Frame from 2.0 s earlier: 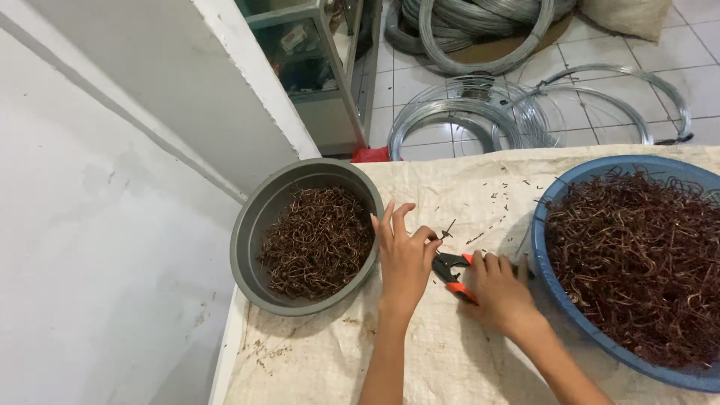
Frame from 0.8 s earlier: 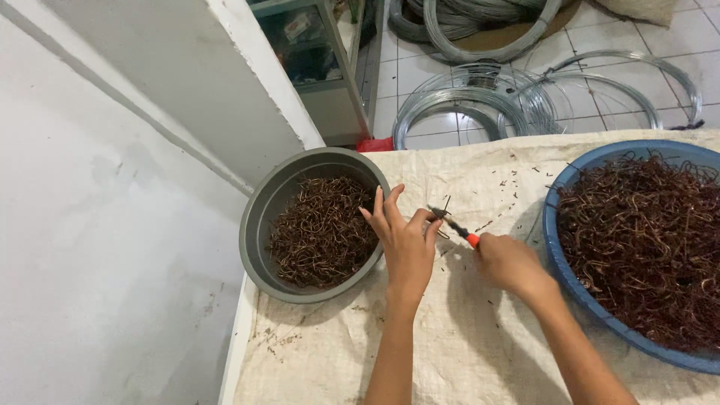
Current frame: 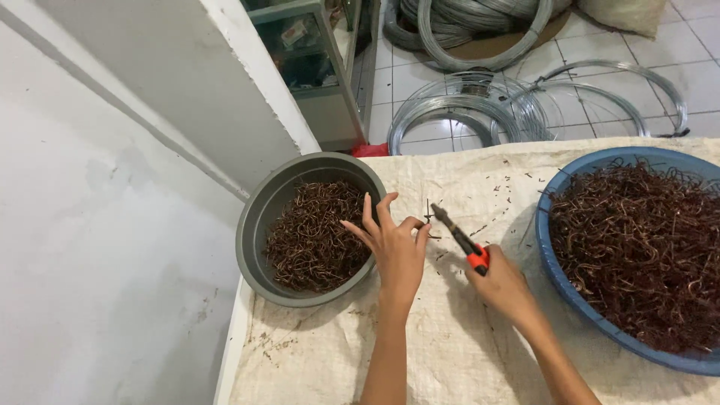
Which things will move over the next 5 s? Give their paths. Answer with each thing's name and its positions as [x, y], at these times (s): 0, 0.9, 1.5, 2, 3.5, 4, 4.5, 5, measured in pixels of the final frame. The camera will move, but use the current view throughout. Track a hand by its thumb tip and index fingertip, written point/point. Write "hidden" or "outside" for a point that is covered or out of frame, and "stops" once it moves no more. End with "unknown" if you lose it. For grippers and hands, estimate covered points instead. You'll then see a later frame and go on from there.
black and orange bolt cutters: [475, 255] [478, 252] [485, 244] stops
small rusty wire piece: [428, 217] [425, 233] [441, 204] [447, 205] [441, 201] [440, 196] [445, 197] [448, 191]
left hand: [429, 226]/[422, 231] [429, 235]/[419, 237] [449, 218]/[442, 213] [452, 209]/[444, 209] [436, 203]/[435, 206] [439, 198]/[431, 199] [445, 195]/[438, 202] [444, 191]/[437, 198]
right hand: [467, 276]/[481, 259] [475, 274]/[483, 241] [479, 261]/[487, 247] [478, 264]/[489, 240] [474, 267]/[481, 246] [472, 260]/[480, 243] [476, 263]/[476, 256] [480, 265]/[476, 252]

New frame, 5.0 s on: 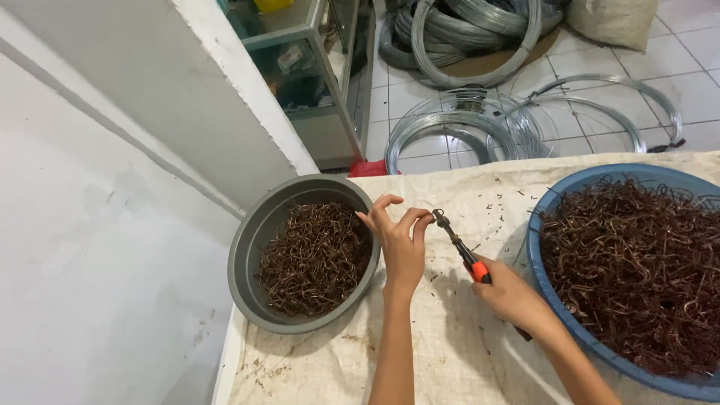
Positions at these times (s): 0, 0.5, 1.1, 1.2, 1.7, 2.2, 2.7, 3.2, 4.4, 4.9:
left hand: [432, 214]/[426, 220] [429, 213]/[423, 219] [426, 212]/[425, 216] [428, 211]/[426, 216] [421, 212]/[426, 216] [416, 212]/[419, 216] [417, 209]/[421, 217] [417, 208]/[418, 215] [429, 209]/[429, 214] [419, 208]/[418, 212]
right hand: [474, 287]/[471, 272] [464, 281]/[462, 257] [458, 279]/[461, 281] [460, 282]/[462, 278] [461, 273]/[461, 277] [460, 274]/[461, 273] [460, 283]/[461, 278] [468, 291]/[460, 275] [466, 285]/[461, 269] [461, 285]/[460, 264]

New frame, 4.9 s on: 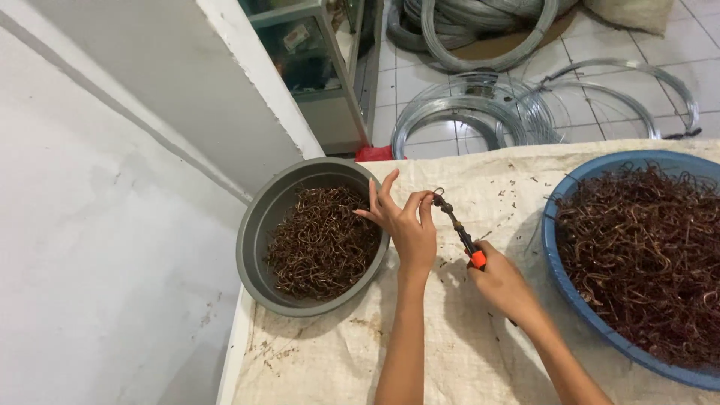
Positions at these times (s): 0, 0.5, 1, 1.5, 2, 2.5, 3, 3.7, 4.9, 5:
black and orange bolt cutters: [475, 255] [480, 258] [480, 256] [482, 255] [482, 254] [484, 273] [493, 271] [471, 270] stops
small rusty wire piece: [438, 196] [445, 195] [447, 195] [450, 196] [452, 196] [452, 209] [439, 212] [453, 214] hidden hidden
left hand: [432, 193]/[431, 197] [439, 193]/[434, 198] [444, 195]/[436, 203] [446, 195]/[438, 203] [449, 195]/[439, 204] [452, 210]/[442, 212] [439, 210]/[434, 211] [451, 213]/[446, 215] [344, 256]/[336, 245] [342, 259]/[328, 246]
right hand: [471, 272]/[470, 252] [474, 270]/[472, 257] [470, 270]/[470, 257] [472, 273]/[472, 265] [470, 263]/[476, 263] [470, 282]/[477, 290] [471, 274]/[490, 284] [457, 242]/[456, 232] [391, 247]/[381, 252] [367, 241]/[359, 238]

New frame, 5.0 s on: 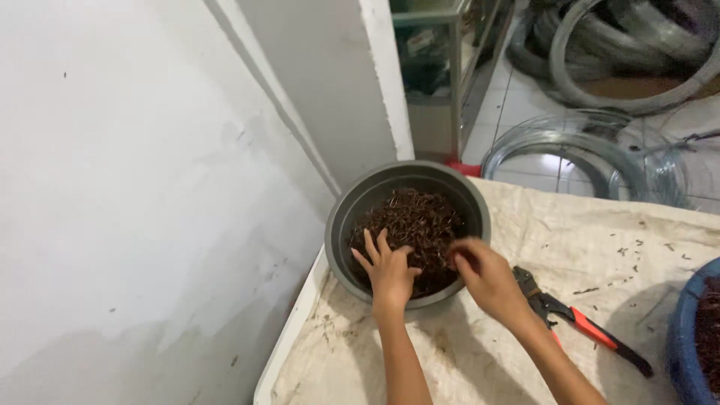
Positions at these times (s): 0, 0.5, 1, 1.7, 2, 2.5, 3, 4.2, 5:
left hand: [423, 264]/[411, 248] [401, 258]/[388, 250] [399, 252]/[390, 249] [401, 245]/[399, 248] [391, 242]/[390, 241] [416, 245]/[409, 239] [411, 241]/[407, 241] [396, 240]/[389, 233] [408, 245]/[409, 237]
right hand: [456, 255]/[448, 249] [435, 252]/[430, 235] [430, 238]/[428, 228] [428, 237]/[422, 228] [436, 232]/[430, 217] [430, 233]/[426, 224] [426, 239]/[427, 231] [433, 232]/[426, 228] [435, 236]/[428, 234]

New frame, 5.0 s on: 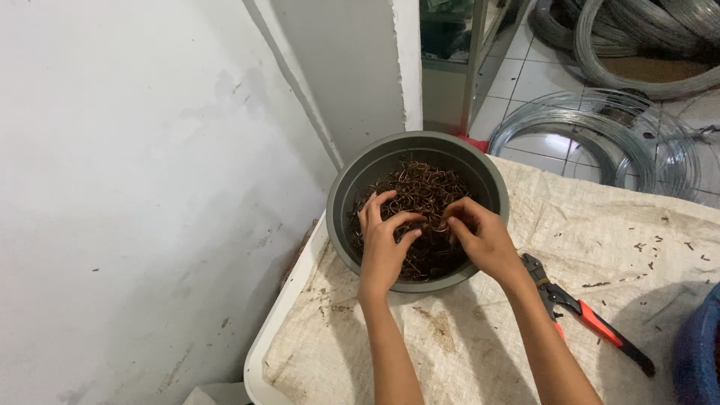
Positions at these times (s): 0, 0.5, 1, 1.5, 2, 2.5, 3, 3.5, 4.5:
black and orange bolt cutters: [569, 312] [569, 312] [569, 312] [569, 312] [560, 316] [564, 300] [595, 302] [599, 309] [594, 301]
small rusty wire piece: hidden [447, 227] [585, 259] [596, 260] [578, 256] [574, 256] [572, 250] [579, 234] [594, 228]
left hand: [420, 226]/[421, 217] [442, 229]/[431, 228] [594, 268]/[576, 254] [611, 283]/[596, 274] [579, 269]/[569, 264] [576, 264]/[565, 260] [573, 254]/[562, 252] [568, 224]/[556, 225] [583, 223]/[575, 223]
right hand: [450, 218]/[441, 215] [462, 239]/[449, 220] [593, 243]/[589, 240] [598, 254]/[588, 250] [534, 355]/[587, 315] [564, 324]/[581, 313] [581, 320]/[588, 309] [585, 328]/[589, 305] [579, 321]/[579, 307]

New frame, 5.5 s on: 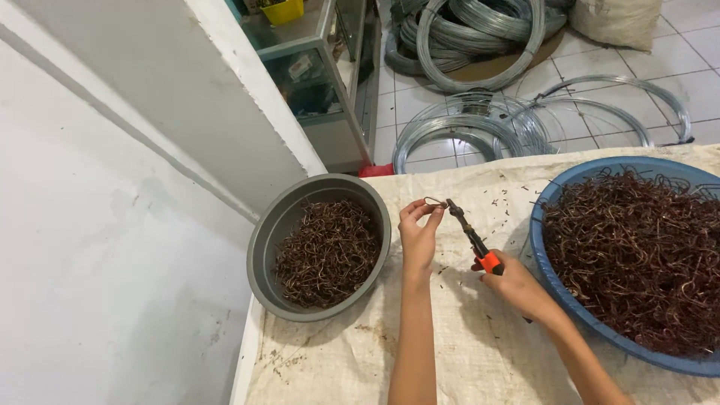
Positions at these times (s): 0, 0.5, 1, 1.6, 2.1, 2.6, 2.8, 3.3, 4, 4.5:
black and orange bolt cutters: [487, 259] [487, 258] [484, 258] [481, 258] [479, 262] [476, 264] [470, 264] [467, 265] stops
small rusty wire piece: [436, 202] [439, 204] [436, 205] [432, 208] [425, 214] [424, 222] [422, 222] [420, 225] stops
left hand: [440, 210]/[439, 211] [444, 211]/[441, 213] [444, 212]/[441, 212] [444, 212]/[435, 196] [429, 216]/[422, 209] [426, 211]/[419, 224] [425, 212]/[418, 226] [423, 215]/[412, 227] [418, 214]/[408, 225] [415, 213]/[407, 225]
right hand: [485, 281]/[478, 269] [482, 277]/[476, 262] [481, 273]/[479, 262] [477, 272]/[477, 263] [478, 277]/[476, 266] [480, 286]/[473, 276] [461, 279]/[460, 267] [457, 273]/[460, 266] stops

